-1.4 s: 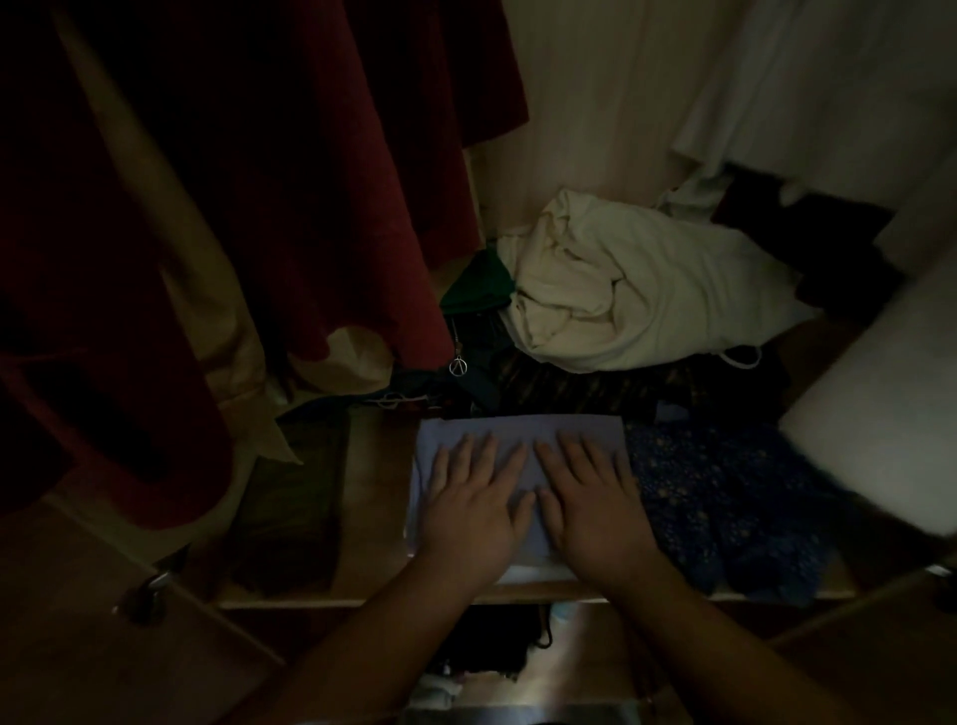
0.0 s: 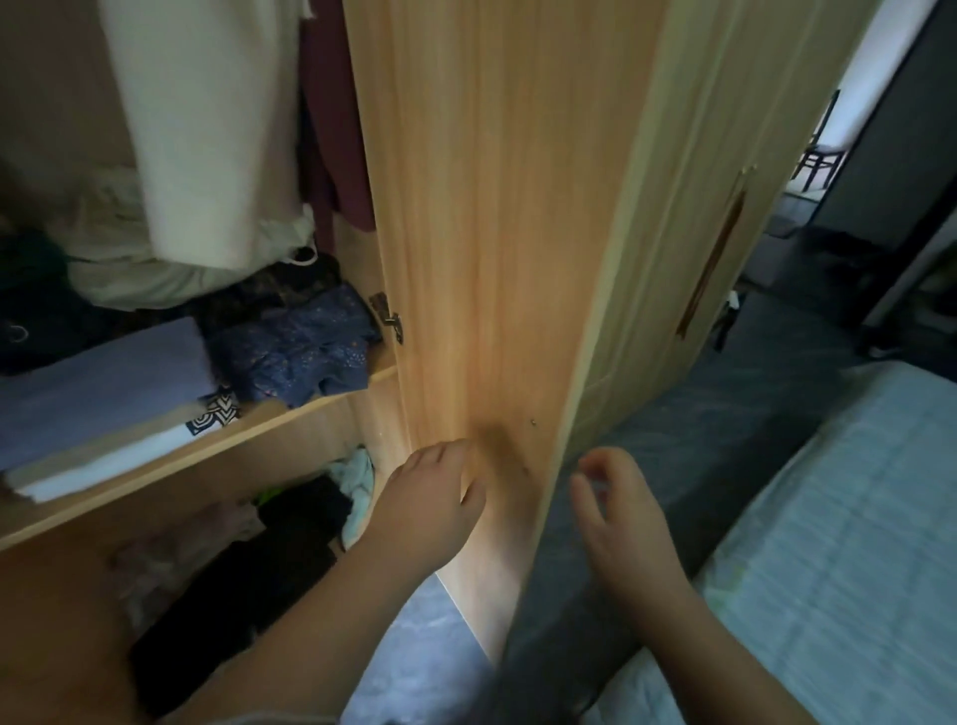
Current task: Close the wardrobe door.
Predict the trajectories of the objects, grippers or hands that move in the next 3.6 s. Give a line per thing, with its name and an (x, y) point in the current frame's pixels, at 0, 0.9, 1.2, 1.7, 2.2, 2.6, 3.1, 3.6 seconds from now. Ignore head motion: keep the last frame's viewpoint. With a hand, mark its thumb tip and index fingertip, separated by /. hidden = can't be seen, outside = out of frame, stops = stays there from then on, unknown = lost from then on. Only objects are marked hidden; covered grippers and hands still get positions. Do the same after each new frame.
light wooden wardrobe door, right-hinged: (493, 269) (245, 285) (164, 229) (156, 214) (30, 611) stops
left hand: (479, 475)/(472, 441) (178, 515)/(171, 495) (34, 470)/(21, 435) (7, 451)/outside outside outside outside outside
right hand: (572, 478)/(572, 468) (239, 500)/(229, 428) (129, 467)/(92, 370) (124, 441)/(98, 351) (30, 595)/outside outside outside outside

